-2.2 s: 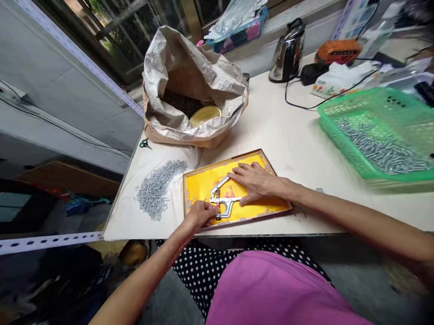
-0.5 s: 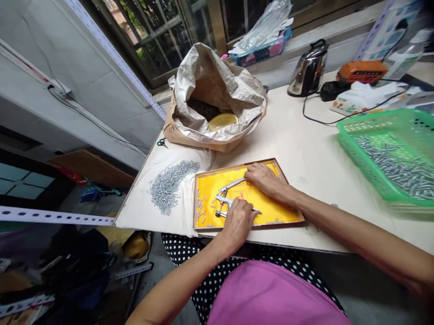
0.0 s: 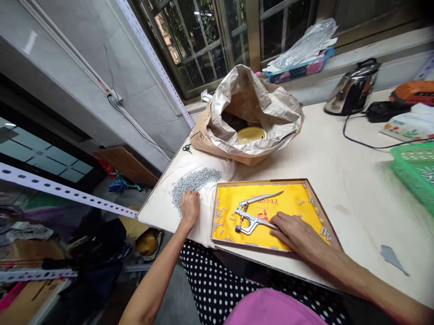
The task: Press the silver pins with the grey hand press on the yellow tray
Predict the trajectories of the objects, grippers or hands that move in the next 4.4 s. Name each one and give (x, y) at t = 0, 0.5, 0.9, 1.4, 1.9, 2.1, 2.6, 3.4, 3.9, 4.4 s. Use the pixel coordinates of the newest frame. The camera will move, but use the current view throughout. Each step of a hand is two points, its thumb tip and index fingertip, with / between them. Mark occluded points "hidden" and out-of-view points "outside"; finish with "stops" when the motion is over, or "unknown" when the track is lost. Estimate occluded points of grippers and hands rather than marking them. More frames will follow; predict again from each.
grey metal hand press pliers: (252, 218) (251, 217) (251, 215) (253, 214) (258, 212) (256, 213) (258, 199) (260, 213) stops
small silver pin: hidden hidden hidden (233, 211) (241, 219) (236, 209) (230, 202) (249, 218) (248, 220) (247, 222)
left hand: (198, 195)/(200, 197) (195, 196)/(197, 198) (196, 196)/(198, 200) (231, 209)/(231, 209) (238, 217)/(239, 218) (235, 209)/(236, 210) (233, 203)/(229, 203) (250, 216)/(247, 220) (248, 219)/(244, 225) (251, 224)/(241, 231)
right hand: (271, 228)/(273, 231) (271, 227)/(273, 230) (272, 227)/(274, 229) (275, 220)/(276, 226) (275, 220)/(278, 223) (274, 223)/(278, 228) (280, 209)/(281, 216) (281, 221)/(280, 224) (282, 222)/(278, 224) (274, 226)/(273, 212)

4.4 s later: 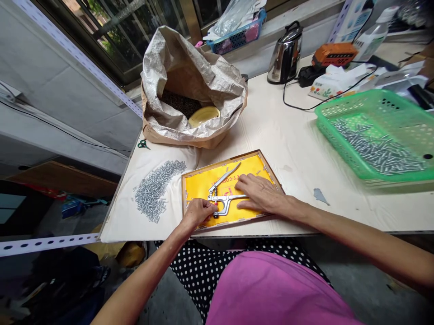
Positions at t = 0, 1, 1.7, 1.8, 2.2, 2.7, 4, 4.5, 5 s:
grey metal hand press pliers: (224, 197) (229, 198) (219, 198) (218, 200) (218, 201) (228, 188) (219, 202) stops
left hand: (219, 207)/(212, 216) (234, 200)/(231, 185) (242, 209)/(243, 204) (244, 210)/(244, 208) (199, 195)/(202, 192) (183, 202)/(187, 198) (204, 209)/(206, 211) (210, 209)/(212, 214) (211, 210)/(213, 214)
right hand: (239, 202)/(237, 190) (240, 199)/(235, 183) (235, 179)/(236, 178) (233, 176)/(235, 177) (237, 174)/(240, 176) (251, 165)/(255, 167) (235, 205)/(231, 208) stops

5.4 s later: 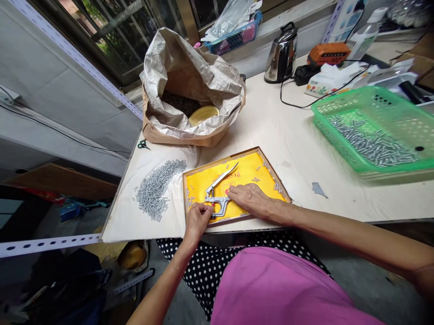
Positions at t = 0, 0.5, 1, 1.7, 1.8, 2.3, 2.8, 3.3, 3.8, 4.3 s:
grey metal hand press pliers: (221, 199) (221, 199) (224, 198) (231, 192) (228, 192) (218, 199) (220, 202) (229, 196) stops
small silver pin: hidden hidden hidden hidden hidden hidden hidden hidden (207, 200) (219, 203)
left hand: (211, 207)/(211, 216) (211, 206)/(210, 218) (226, 204)/(221, 191) (232, 197)/(231, 193) (233, 197)/(233, 190) (248, 209)/(248, 207) (167, 189)/(169, 191) (164, 192)/(168, 194) (207, 199)/(206, 201) (218, 203)/(217, 208)
right hand: (234, 200)/(230, 201) (233, 204)/(225, 178) (232, 200)/(224, 183) (238, 193)/(237, 191) (238, 196)/(236, 185) (235, 174)/(235, 175) (230, 205)/(234, 205) (240, 199)/(246, 203) (242, 197)/(235, 199) (241, 198)/(236, 198)

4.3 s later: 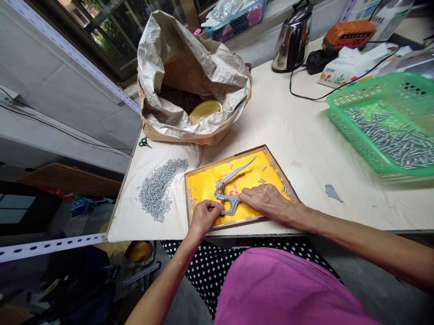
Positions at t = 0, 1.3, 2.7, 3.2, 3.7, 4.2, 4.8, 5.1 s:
grey metal hand press pliers: (231, 197) (237, 199) (229, 201) (228, 200) (227, 201) (226, 201) (224, 191) (224, 191)
small silver pin: hidden hidden hidden hidden hidden hidden (175, 196) (171, 210)
left hand: (221, 206)/(221, 210) (243, 203)/(241, 182) (173, 185)/(176, 186) (170, 180)/(174, 181) (168, 183)/(171, 184) (164, 185)/(169, 186) (177, 199)/(177, 198) (176, 212)/(174, 215)
right hand: (246, 200)/(240, 200) (248, 204)/(244, 184) (247, 175)/(245, 178) (247, 175)/(244, 177) (237, 199)/(240, 196) (233, 205)/(232, 204) (172, 196)/(179, 201) (172, 208)/(177, 212)

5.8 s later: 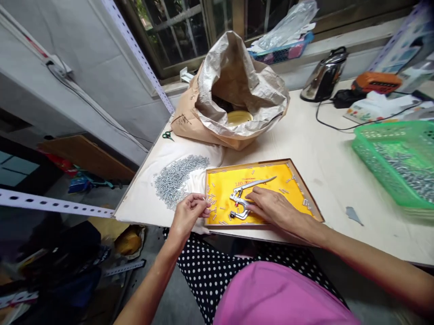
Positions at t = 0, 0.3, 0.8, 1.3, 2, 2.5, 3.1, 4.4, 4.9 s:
grey metal hand press pliers: (243, 200) (246, 201) (244, 200) (244, 202) (243, 203) (243, 202) (249, 195) (248, 194) (254, 191)
small silver pin: (206, 200) (233, 202) (237, 207) (239, 209) (239, 212) hidden hidden hidden hidden
left hand: (210, 201)/(205, 199) (235, 203)/(231, 206) (238, 207)/(232, 215) (246, 213)/(232, 216) (248, 215)/(233, 218) (244, 209)/(240, 201) (253, 198)/(250, 192) (215, 179)/(217, 179) (216, 196)/(218, 196)
right hand: (247, 205)/(249, 205) (258, 205)/(258, 207) (259, 202)/(256, 205) (259, 205)/(256, 207) (257, 206)/(248, 180) (258, 203)/(250, 185) (261, 193)/(257, 193) (278, 180)/(282, 184) (284, 176)/(287, 183)

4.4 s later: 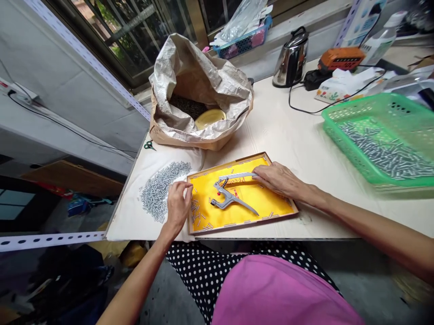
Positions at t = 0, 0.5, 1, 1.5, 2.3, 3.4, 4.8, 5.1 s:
grey metal hand press pliers: (229, 195) (234, 191) (225, 204) (225, 202) (224, 202) (225, 203) (221, 196) (233, 194)
small silver pin: hidden hidden hidden (200, 197) (216, 210) (217, 213) hidden hidden
left hand: (192, 188)/(194, 187) (198, 203)/(200, 203) (169, 191)/(172, 194) (200, 198)/(199, 196) (218, 210)/(215, 213) (219, 212)/(214, 216) (248, 207)/(246, 209) (227, 195)/(229, 192)
right hand: (254, 178)/(259, 181) (258, 173)/(265, 178) (238, 182)/(245, 184) (237, 207)/(236, 210) (238, 207)/(234, 210) (235, 204)/(229, 183) (240, 173)/(241, 176) (247, 173)/(250, 177)

